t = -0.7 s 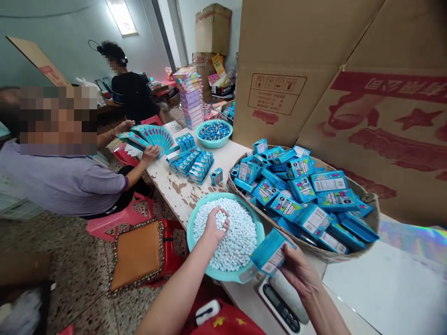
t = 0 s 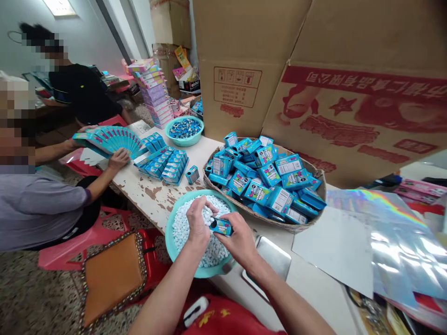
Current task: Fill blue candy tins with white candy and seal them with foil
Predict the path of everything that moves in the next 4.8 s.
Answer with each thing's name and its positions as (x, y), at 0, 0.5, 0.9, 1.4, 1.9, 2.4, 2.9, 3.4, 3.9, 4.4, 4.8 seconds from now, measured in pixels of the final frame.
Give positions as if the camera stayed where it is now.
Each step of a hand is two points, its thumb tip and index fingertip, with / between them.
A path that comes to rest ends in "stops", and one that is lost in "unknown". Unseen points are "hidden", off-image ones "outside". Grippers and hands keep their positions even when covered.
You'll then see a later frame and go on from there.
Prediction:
blue candy tin: (221, 226) (218, 218) (220, 222) (218, 221) (217, 219) (218, 219) (236, 218) (243, 226) (233, 227) (221, 229) (221, 228)
right hand: (217, 232)/(218, 220) (214, 226)/(220, 215) (216, 226)/(218, 214) (212, 226)/(215, 215) (211, 224)/(215, 214) (213, 225)/(217, 214) (230, 224)/(237, 214) (236, 229)/(244, 221) (228, 232)/(233, 223) (218, 233)/(220, 224) (216, 230)/(218, 221)

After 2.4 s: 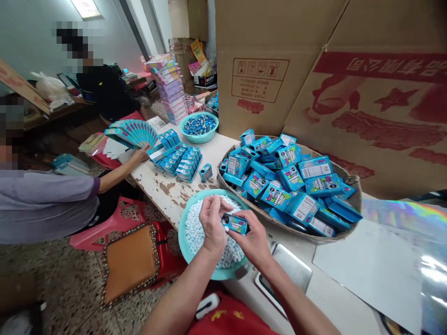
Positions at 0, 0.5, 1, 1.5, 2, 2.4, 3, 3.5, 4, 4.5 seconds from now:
blue candy tin: (235, 223) (255, 224) (262, 233) (250, 233) (236, 233) (236, 232) (236, 229) (238, 227) (243, 228) (284, 257)
left hand: (216, 197)/(222, 203) (221, 213)/(217, 204) (234, 220)/(227, 215) (223, 207)/(223, 210) (222, 204)/(223, 213) (220, 200)/(221, 209) (216, 195)/(222, 207) (219, 195)/(223, 203) (228, 191)/(227, 199) (233, 211)/(232, 209)
right hand: (229, 229)/(233, 218) (248, 230)/(255, 219) (254, 236)/(262, 227) (245, 237)/(250, 228) (233, 237)/(236, 228) (232, 234)/(234, 225) (232, 234)/(235, 223) (233, 231)/(237, 221) (237, 232)/(242, 221) (285, 266)/(292, 253)

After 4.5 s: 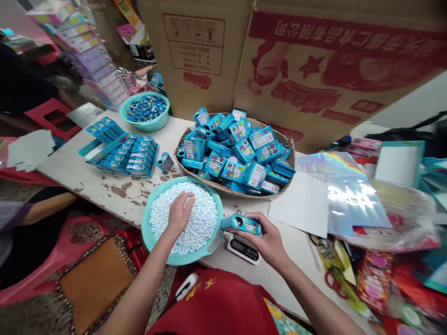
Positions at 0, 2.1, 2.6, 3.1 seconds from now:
blue candy tin: (241, 224) hidden hidden (248, 251)
left hand: (192, 198)/(192, 196) (199, 209)/(192, 212) (193, 209)/(192, 210) (165, 205)/(165, 209)

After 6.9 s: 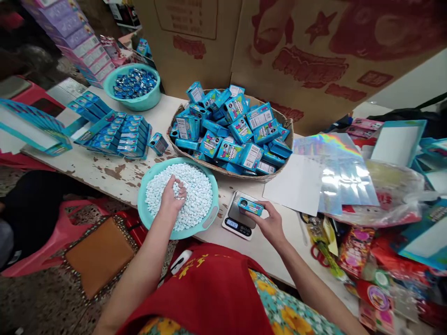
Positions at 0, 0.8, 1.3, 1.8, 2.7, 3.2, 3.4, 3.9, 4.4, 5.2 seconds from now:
blue candy tin: (250, 207) (200, 195) (205, 194) (251, 206) (248, 207) (248, 207) (248, 207) (248, 207) (248, 207) (221, 196)
blue candy tin: (251, 156) (251, 156) (251, 156) (251, 156) (250, 158) (255, 195) (249, 194) (273, 186) (274, 230) (277, 229)
left hand: (175, 176)/(177, 181) (174, 165)/(179, 179) (189, 161)/(187, 175) (185, 178)/(185, 180) (178, 185)/(173, 181) (193, 185)/(183, 179) (192, 185)/(185, 181) (189, 184)/(187, 183) (189, 185)/(187, 184) (216, 203)/(222, 183)
right hand: (248, 211)/(254, 204) (196, 202)/(200, 190) (200, 199)/(205, 187) (251, 210)/(256, 204) (257, 158)/(249, 156) (256, 197)/(259, 188) (250, 200)/(249, 191) (278, 197)/(279, 189) (283, 233)/(279, 225) (219, 204)/(221, 187)

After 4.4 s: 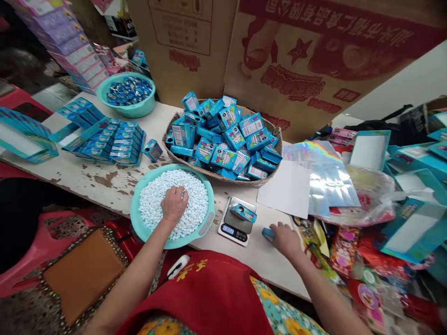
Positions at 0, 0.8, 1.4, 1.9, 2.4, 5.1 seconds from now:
blue candy tin: (243, 212) (220, 201) (134, 165) stops
left hand: (186, 192)/(183, 191) (214, 209)/(219, 189) (135, 162)/(130, 165) unknown
right hand: (278, 237)/(274, 229) (217, 209)/(218, 193) (287, 230)/(296, 222) (273, 231)/(283, 220) (268, 228)/(276, 216) (277, 231)/(281, 228)

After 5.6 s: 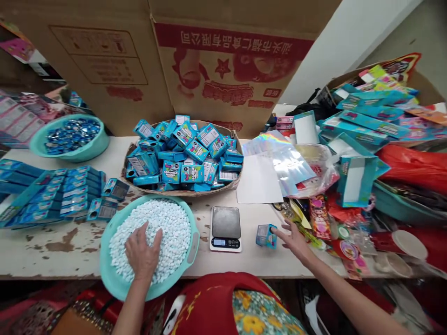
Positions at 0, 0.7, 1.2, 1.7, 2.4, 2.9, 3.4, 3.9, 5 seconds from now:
blue candy tin: (266, 235) (214, 233) (163, 231) (158, 237) (154, 238) (149, 236) (174, 233) (168, 229) (157, 238)
left hand: (160, 229)/(147, 222) (144, 229)/(144, 231) (114, 226)/(122, 231) (109, 229)/(122, 236) (107, 224)/(122, 224) (80, 241)/(103, 230) (159, 219)/(151, 216) (140, 220)/(140, 226) (109, 221)/(125, 228)

